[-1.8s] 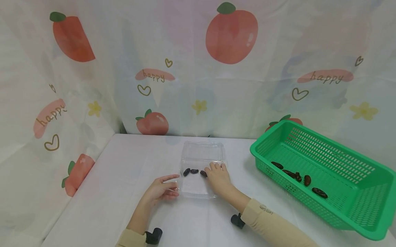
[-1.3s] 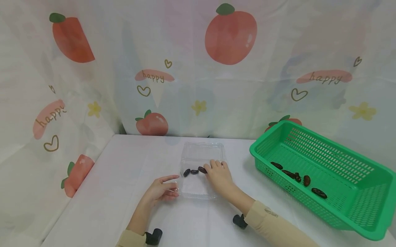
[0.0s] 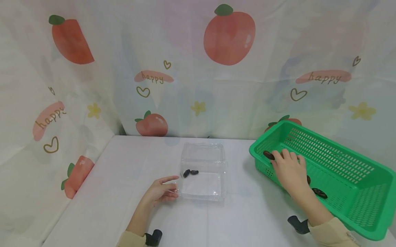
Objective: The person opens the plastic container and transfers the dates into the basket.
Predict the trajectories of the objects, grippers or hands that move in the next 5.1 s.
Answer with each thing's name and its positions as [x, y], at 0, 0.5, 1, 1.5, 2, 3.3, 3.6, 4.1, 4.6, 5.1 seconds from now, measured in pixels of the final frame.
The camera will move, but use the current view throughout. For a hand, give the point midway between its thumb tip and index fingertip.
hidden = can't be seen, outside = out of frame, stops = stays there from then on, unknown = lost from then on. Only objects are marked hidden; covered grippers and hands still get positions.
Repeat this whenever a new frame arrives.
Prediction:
dark brown date: [269, 155] [294, 159] [314, 167] [323, 175] [319, 187] stops
right hand: [278, 159] [304, 163] [323, 171] [332, 175] [332, 179] [240, 160] [222, 165] [207, 170] [204, 173] [204, 175]

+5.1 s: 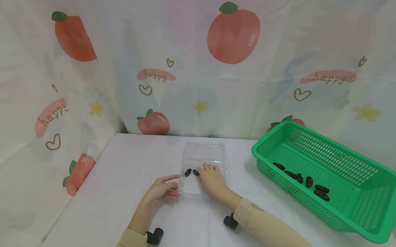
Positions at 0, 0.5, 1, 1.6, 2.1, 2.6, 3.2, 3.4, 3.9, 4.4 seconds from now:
dark brown date: [196, 172] [195, 175] [195, 176] [195, 175] [195, 177] [193, 174] [207, 166] [217, 162] [246, 156] [276, 158]
right hand: [206, 174] [203, 176] [203, 176] [204, 175] [203, 176] [203, 174] [217, 167] [227, 164] [256, 158] [283, 159]

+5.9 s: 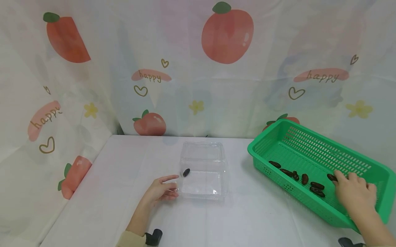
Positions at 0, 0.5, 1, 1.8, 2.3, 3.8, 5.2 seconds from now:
dark brown date: [332, 178] [332, 190] [332, 202] hidden hidden hidden hidden

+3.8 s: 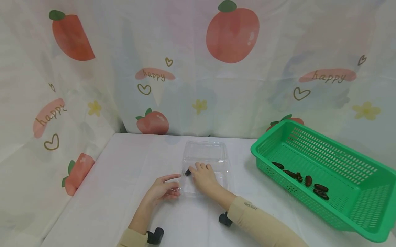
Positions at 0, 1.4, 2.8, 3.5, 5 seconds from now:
dark brown date: [188, 172] [188, 173] [239, 165] [286, 164] hidden
right hand: [199, 173] [197, 173] [249, 168] [295, 165] unknown

